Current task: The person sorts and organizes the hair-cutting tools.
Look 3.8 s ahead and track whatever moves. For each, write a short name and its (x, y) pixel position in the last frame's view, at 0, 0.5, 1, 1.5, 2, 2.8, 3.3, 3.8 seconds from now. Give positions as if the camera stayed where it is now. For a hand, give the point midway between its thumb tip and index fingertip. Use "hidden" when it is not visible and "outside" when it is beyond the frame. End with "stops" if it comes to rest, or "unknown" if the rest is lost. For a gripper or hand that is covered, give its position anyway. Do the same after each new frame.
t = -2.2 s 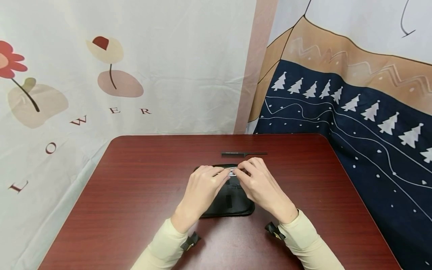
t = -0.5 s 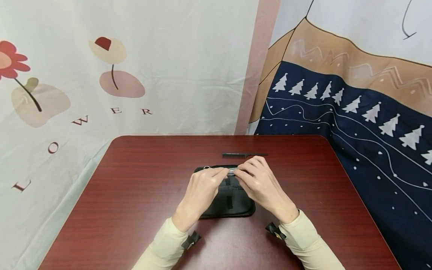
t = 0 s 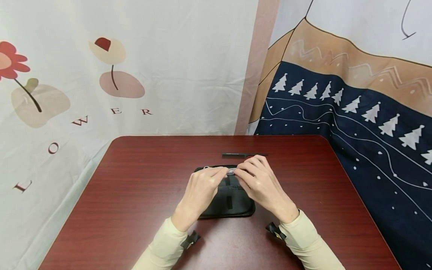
left hand: (216, 173) (213, 171) (205, 170) (214, 172) (214, 177) (212, 180) (215, 179) (217, 172)
right hand: (230, 174) (229, 171) (235, 168) (237, 167) (236, 168) (231, 177) (234, 176) (238, 172)

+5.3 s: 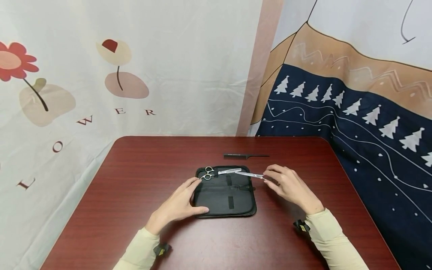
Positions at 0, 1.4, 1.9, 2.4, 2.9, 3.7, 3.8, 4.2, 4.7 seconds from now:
silver hair-cutting scissors: (257, 175) (253, 180) (245, 180) (243, 179) (241, 180) (236, 181) (236, 181) (233, 180) (228, 181)
right hand: (259, 179) (251, 182) (245, 181) (242, 180) (242, 180) (236, 181) (235, 181) (232, 180) (227, 182)

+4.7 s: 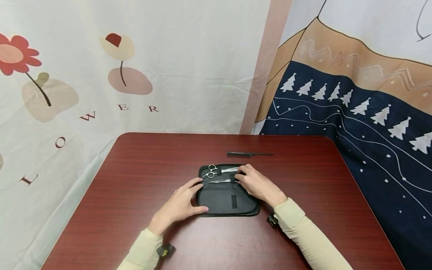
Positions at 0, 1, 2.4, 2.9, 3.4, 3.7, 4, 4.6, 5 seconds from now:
black tail comb: (248, 154) (248, 154) (248, 154) (248, 155) (249, 156) (252, 155) (253, 153) (242, 155) (238, 157)
right hand: (230, 180) (229, 180) (255, 154) (256, 155) (260, 157) (262, 156) (263, 154) (255, 154) (251, 156)

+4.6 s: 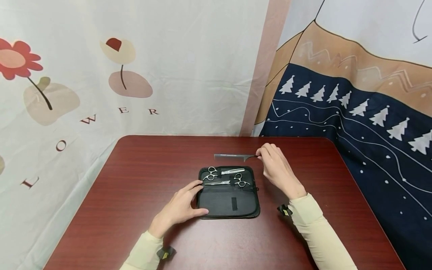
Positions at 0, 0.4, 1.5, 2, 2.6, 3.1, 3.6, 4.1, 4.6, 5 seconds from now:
black tail comb: (242, 157) (237, 159) (235, 160) (235, 160) (235, 161) (234, 163) (233, 163) (232, 162) (230, 161) (224, 160)
left hand: (199, 199) (200, 199) (200, 180) (214, 165) (229, 166) (230, 168) (230, 168) (229, 167) (227, 165) (222, 164)
right hand: (254, 155) (250, 157) (251, 156) (249, 156) (248, 158) (245, 159) (243, 161) (241, 161) stops

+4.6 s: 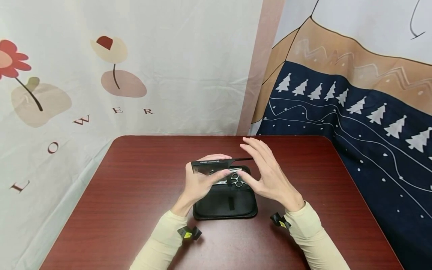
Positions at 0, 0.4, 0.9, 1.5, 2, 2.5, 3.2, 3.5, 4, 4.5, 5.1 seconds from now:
black tail comb: (226, 162) (220, 160) (207, 159) (205, 160) (207, 165) (213, 170) (218, 176) (218, 176) (220, 176) (220, 176) (222, 167)
left hand: (223, 165) (217, 164) (207, 160) (200, 161) (201, 166) (206, 172) (209, 176) (210, 177) (210, 179) (212, 176) (218, 168)
right hand: (234, 159) (236, 158) (239, 157) (239, 157) (231, 164) (225, 170) (221, 174) (221, 177) (222, 177) (223, 175) (230, 169)

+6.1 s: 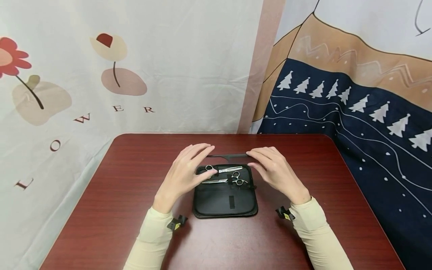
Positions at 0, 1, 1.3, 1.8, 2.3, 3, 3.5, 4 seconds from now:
black tail comb: (228, 157) (228, 158) (229, 158) (228, 159) (228, 159) (228, 160) (220, 166) (211, 172)
left hand: (209, 160) (206, 160) (205, 161) (203, 161) (203, 162) (202, 163) (192, 167) (179, 176)
right hand: (242, 160) (243, 160) (243, 160) (243, 161) (241, 161) (238, 162) (239, 165) (243, 175)

